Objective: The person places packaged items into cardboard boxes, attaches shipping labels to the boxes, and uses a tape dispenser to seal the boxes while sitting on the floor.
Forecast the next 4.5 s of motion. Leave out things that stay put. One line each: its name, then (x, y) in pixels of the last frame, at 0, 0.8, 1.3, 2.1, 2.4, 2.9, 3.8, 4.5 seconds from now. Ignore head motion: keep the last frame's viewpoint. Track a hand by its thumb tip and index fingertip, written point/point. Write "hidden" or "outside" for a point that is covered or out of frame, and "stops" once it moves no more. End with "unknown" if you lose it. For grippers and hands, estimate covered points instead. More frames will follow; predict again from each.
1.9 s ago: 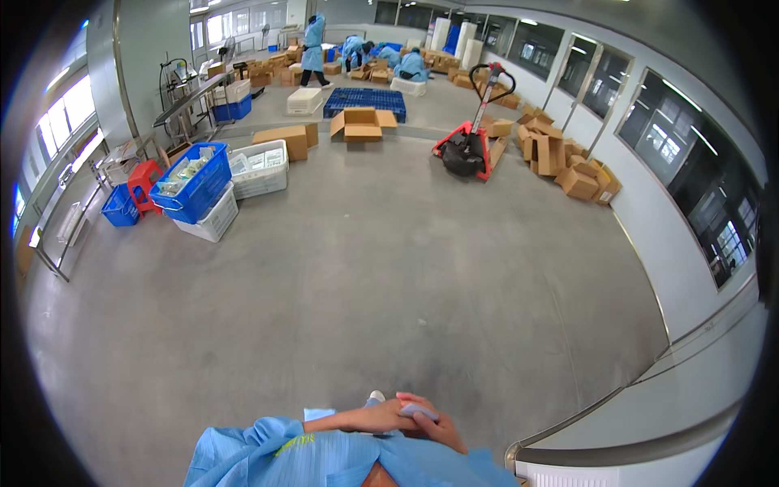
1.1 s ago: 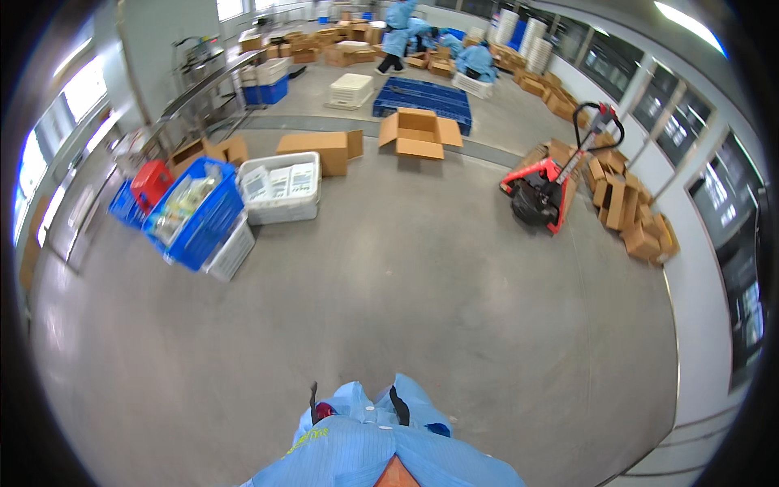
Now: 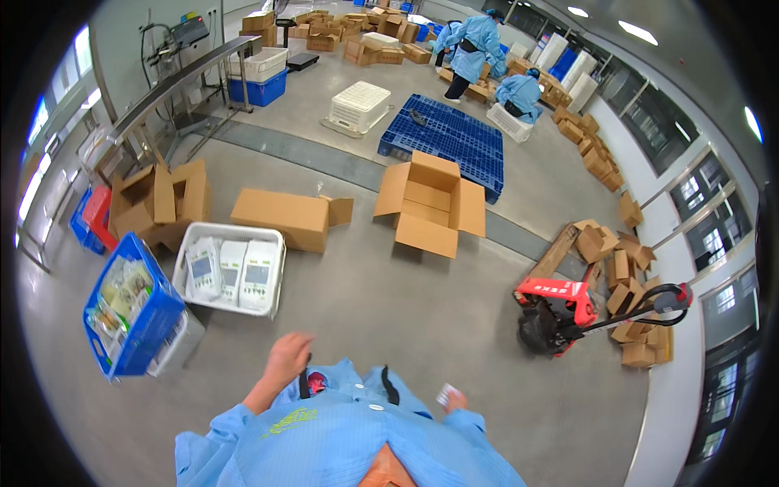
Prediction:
small white paper labels: (447, 394) (439, 176) (409, 163) (369, 148) (365, 148) (365, 146) (334, 41) hidden
yellow food piece in clear plastic bag: hidden (322, 200) (322, 200) (322, 200) (324, 198) (317, 197) (319, 48) (318, 36)
left hand: (307, 347)/(313, 340) (419, 45)/(413, 37) (365, 33)/(355, 21) (314, 151)/(312, 148) (325, 191)/(325, 193) (315, 191)/(313, 194) (313, 40)/(311, 44) (317, 29)/(309, 30)
right hand: (450, 390)/(447, 392) (442, 174)/(442, 175) (437, 205)/(439, 212) (373, 146)/(365, 149) (369, 147)/(360, 149) (370, 147)/(359, 148) (332, 41)/(327, 43) (325, 32)/(321, 35)

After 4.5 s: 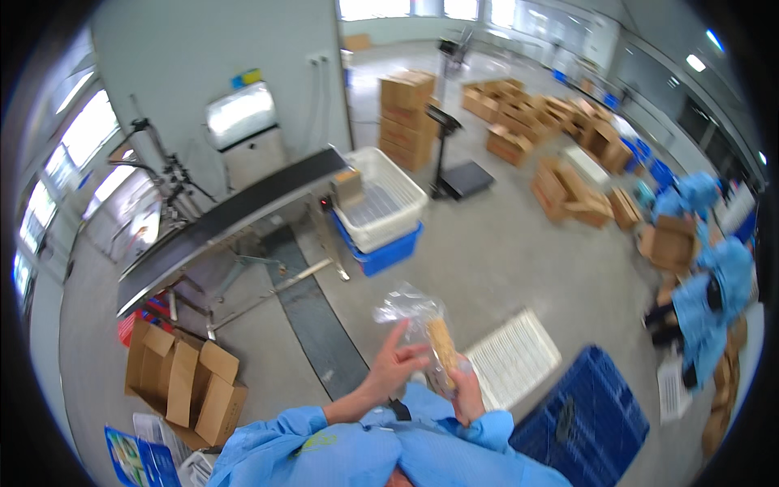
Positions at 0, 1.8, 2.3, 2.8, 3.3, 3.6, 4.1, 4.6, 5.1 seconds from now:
yellow food piece in clear plastic bag: (436, 341) hidden (447, 304) (494, 290) (532, 291) (556, 284) (604, 265) (635, 252) (648, 252)
blue tape dispenser with yellow tape: (247, 78) (247, 77) (299, 78) (371, 88) (457, 110) (508, 99) (601, 122) (615, 128) (656, 146)
left hand: (423, 358)/(408, 320) (255, 77)/(248, 74) unknown
right hand: (450, 368)/(443, 351) (453, 241)/(446, 244) (441, 298)/(433, 298) (495, 298)/(485, 297) (542, 299)/(533, 297) (558, 288)/(548, 285) (578, 292)/(569, 288) (635, 251)/(628, 248) (648, 251)/(641, 252)

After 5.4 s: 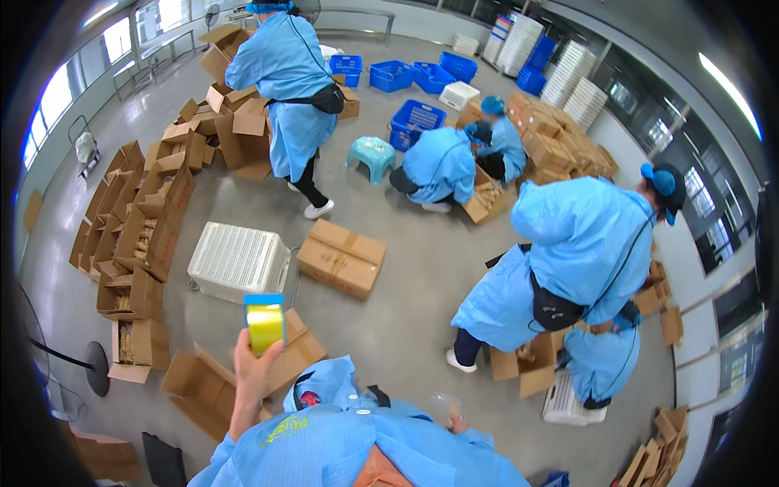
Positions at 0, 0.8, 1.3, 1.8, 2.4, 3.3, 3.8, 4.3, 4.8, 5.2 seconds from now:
small white paper labels: hidden (399, 242) (396, 92) (385, 203) (373, 223) (487, 220) (471, 214) (507, 222) (476, 229) (443, 240)
yellow food piece in clear plastic bag: (448, 409) (390, 231) (429, 56) hidden hidden hidden hidden hidden hidden hidden
blue tape dispenser with yellow tape: (264, 323) (302, 159) (307, 185) (301, 161) (333, 184) (467, 213) (453, 204) (435, 198) (439, 226) (411, 279)
left hand: (279, 345)/(268, 334) (313, 169)/(302, 166) (316, 183)/(300, 190) (315, 164)/(299, 167) (346, 199)/(338, 190) (458, 249)/(462, 233) (423, 194)/(435, 200) (421, 168)/(431, 175) (415, 201)/(424, 201) (380, 273)/(389, 262)
right hand: (448, 413)/(446, 422) (398, 229)/(391, 236) (395, 87)/(390, 86) (375, 200)/(373, 203) (369, 219)/(365, 220) (483, 210)/(475, 213) (464, 214)/(466, 203) (509, 218)/(500, 213) (478, 225)/(468, 224) (441, 235)/(430, 236)

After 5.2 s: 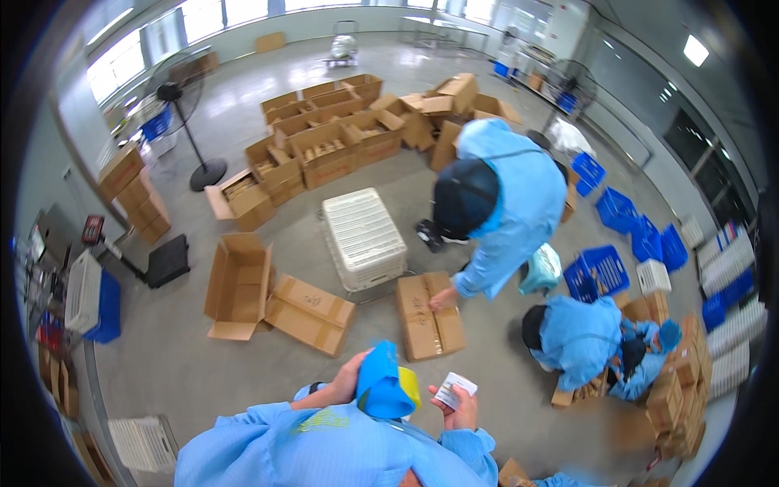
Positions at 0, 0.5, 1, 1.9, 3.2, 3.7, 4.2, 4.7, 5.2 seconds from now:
small white paper labels: (455, 391) (399, 387) (339, 366) (173, 370) (75, 285) (115, 219) (131, 201) (137, 179) (137, 181)
blue tape dispenser with yellow tape: (387, 384) (342, 394) (313, 395) (184, 404) (81, 295) (110, 232) (130, 210) (140, 186) (142, 182)
left hand: (371, 352)/(392, 354) (342, 361)/(357, 374) (301, 366)/(314, 377) (168, 386)/(179, 383) (73, 291)/(79, 286) (110, 226)/(116, 226) (126, 208)/(132, 206) (137, 186)/(141, 183) (136, 187)/(140, 183)
right hand: (456, 386)/(454, 377) (385, 386)/(387, 379) (333, 368)/(334, 364) (165, 371)/(169, 369) (121, 273)/(121, 278) (156, 230)/(155, 233) (172, 180)/(169, 179) (183, 157)/(180, 156) (175, 145)/(173, 145)

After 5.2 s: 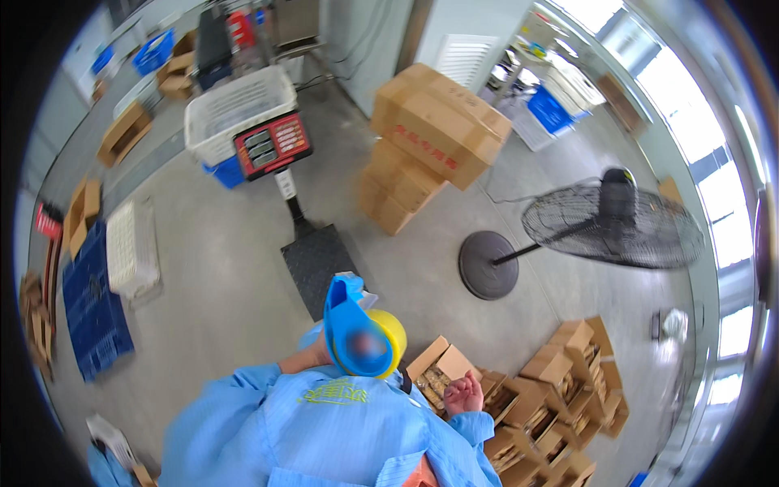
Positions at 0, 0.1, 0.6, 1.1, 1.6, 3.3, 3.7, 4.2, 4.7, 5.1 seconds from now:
small white paper labels: (368, 300) (340, 299) (273, 288) (269, 239) (300, 189) hidden (467, 89) hidden hidden hidden
blue tape dispenser with yellow tape: (362, 332) (341, 331) (279, 319) (276, 269) (310, 212) (409, 102) (453, 85) (488, 99) (503, 107) (504, 110)
left hand: (347, 315)/(360, 324) (328, 316)/(341, 323) (277, 308)/(289, 312) (278, 259)/(289, 262) (312, 205)/(324, 206) (409, 97)/(411, 96) (464, 84)/(462, 83) (499, 103)/(494, 107) (511, 110)/(507, 114) (514, 112)/(509, 115)
right hand: (471, 375)/(470, 373) (478, 353)/(476, 351) (390, 283)/(385, 284) (399, 184)/(404, 167) (424, 125)/(434, 109) (512, 165)/(512, 183) (466, 175)/(460, 190) (445, 156)/(437, 163) (444, 156)/(437, 166) (449, 154)/(443, 162)

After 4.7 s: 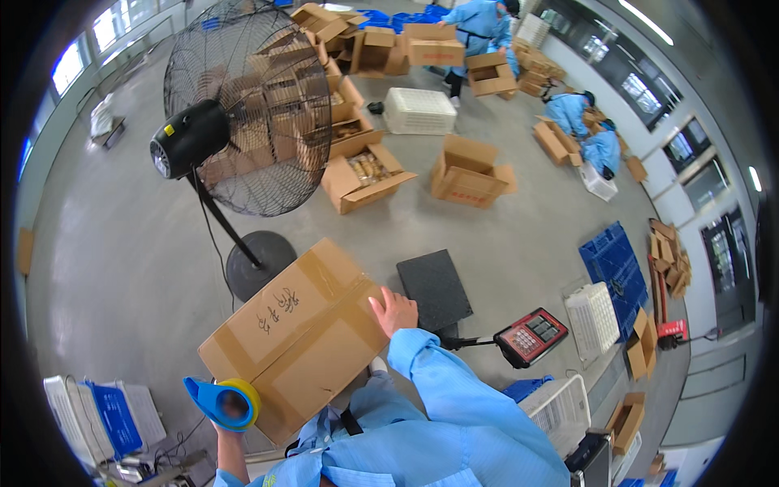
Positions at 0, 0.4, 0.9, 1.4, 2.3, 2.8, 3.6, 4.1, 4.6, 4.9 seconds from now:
small white paper labels: hidden hidden hidden hidden hidden hidden hidden hidden (356, 286) (367, 299)
blue tape dispenser with yellow tape: (224, 402) (222, 399) (224, 382) (296, 327) (250, 273) (251, 263) (248, 263) (298, 287) (348, 305) (363, 322)
left hand: (210, 393)/(224, 385) (204, 392)/(217, 386) (209, 377)/(227, 374) (273, 314)/(291, 309) (270, 247)/(283, 253) (271, 233)/(283, 238) (273, 231)/(279, 232) (322, 259)/(317, 251) (353, 282)/(344, 269) (352, 292)/(349, 291)
right hand: (375, 301)/(386, 290) (372, 299)/(381, 290) (377, 273)/(384, 262) (391, 257)/(398, 241) (404, 242)/(408, 232) (420, 218)/(426, 207) (417, 208)/(422, 201) (495, 293)/(493, 294) (497, 332)/(495, 333) (498, 336)/(496, 335)

